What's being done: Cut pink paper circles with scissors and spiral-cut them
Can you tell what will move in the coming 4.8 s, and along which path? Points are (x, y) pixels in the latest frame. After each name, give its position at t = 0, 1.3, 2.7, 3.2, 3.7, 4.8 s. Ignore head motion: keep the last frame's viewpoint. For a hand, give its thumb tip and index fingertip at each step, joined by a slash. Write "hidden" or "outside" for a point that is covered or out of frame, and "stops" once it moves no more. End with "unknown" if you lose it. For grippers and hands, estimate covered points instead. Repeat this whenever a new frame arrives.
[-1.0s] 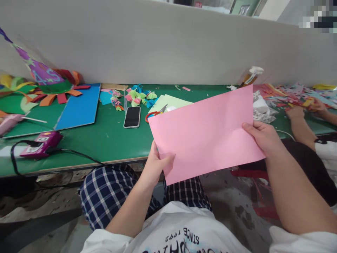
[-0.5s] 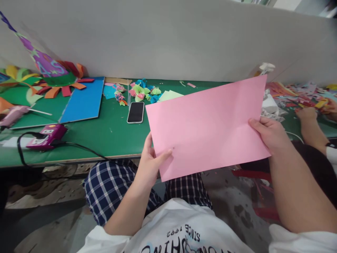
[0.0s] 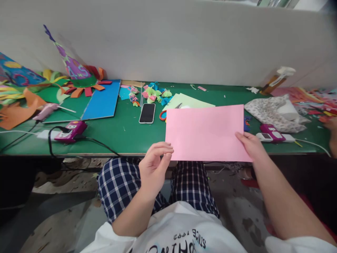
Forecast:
pink paper sheet: (206, 134) (200, 136) hidden hidden (212, 136) (203, 129)
left hand: (169, 152)/(172, 152) (169, 148)/(167, 150) (157, 141)/(161, 145) (182, 141)/(171, 129) (188, 139)/(185, 140) (190, 154)/(166, 128)
right hand: (231, 133)/(232, 135) (224, 135)/(225, 138) unknown

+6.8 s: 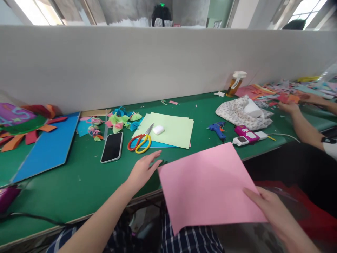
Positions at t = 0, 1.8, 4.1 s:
pink paper sheet: (208, 187) hidden (182, 142)
stack of colored paper with light green top sheet: (167, 131) (159, 117) (167, 128)
left hand: (161, 160)/(161, 152) (155, 124)/(157, 123) (172, 139)/(176, 141)

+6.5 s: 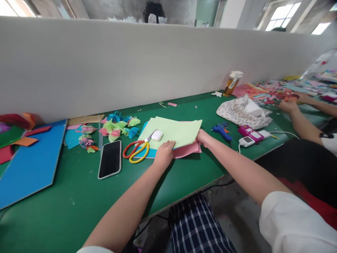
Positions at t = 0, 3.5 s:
pink paper sheet: (187, 150) (172, 158)
stack of colored paper with light green top sheet: (174, 134) (169, 128)

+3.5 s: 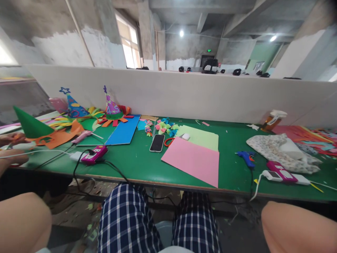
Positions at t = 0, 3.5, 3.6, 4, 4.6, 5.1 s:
pink paper sheet: (194, 160) (194, 160) (194, 160) (192, 160) (177, 169) (177, 178)

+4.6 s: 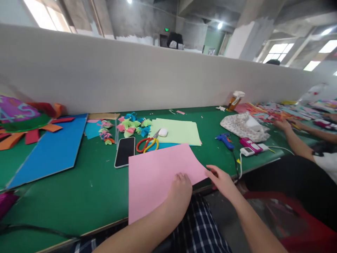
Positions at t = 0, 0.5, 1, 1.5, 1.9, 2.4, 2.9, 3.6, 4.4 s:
pink paper sheet: (161, 176) (164, 187) (167, 187) (172, 182) (176, 187) (176, 187) (176, 188) (176, 191) (176, 193)
left hand: (183, 184)/(186, 176) (197, 212)/(193, 191) (199, 208)/(193, 188) (180, 190)/(185, 192) (183, 181)/(183, 170) (184, 182)/(180, 167) stops
right hand: (206, 171)/(204, 168) (196, 168)/(190, 164) (201, 168)/(198, 160) (186, 163)/(183, 158) (180, 158)/(179, 158) (178, 157)/(178, 160) (177, 157)/(176, 160) (176, 158)/(174, 161) (175, 158)/(173, 159)

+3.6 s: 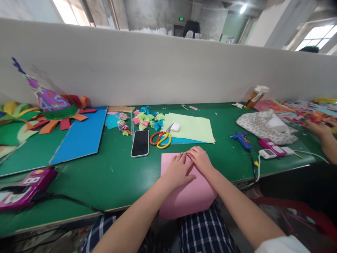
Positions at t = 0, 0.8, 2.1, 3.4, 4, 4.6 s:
pink paper sheet: (187, 184) (187, 186) (187, 186) (187, 184) (188, 189) (188, 192)
left hand: (195, 178)/(192, 162) (195, 177)/(191, 162) (187, 171)/(184, 163) (188, 172)/(185, 160) stops
right hand: (188, 152)/(186, 155) (187, 152)/(184, 154) (180, 152)/(180, 156) (181, 152)/(180, 155) stops

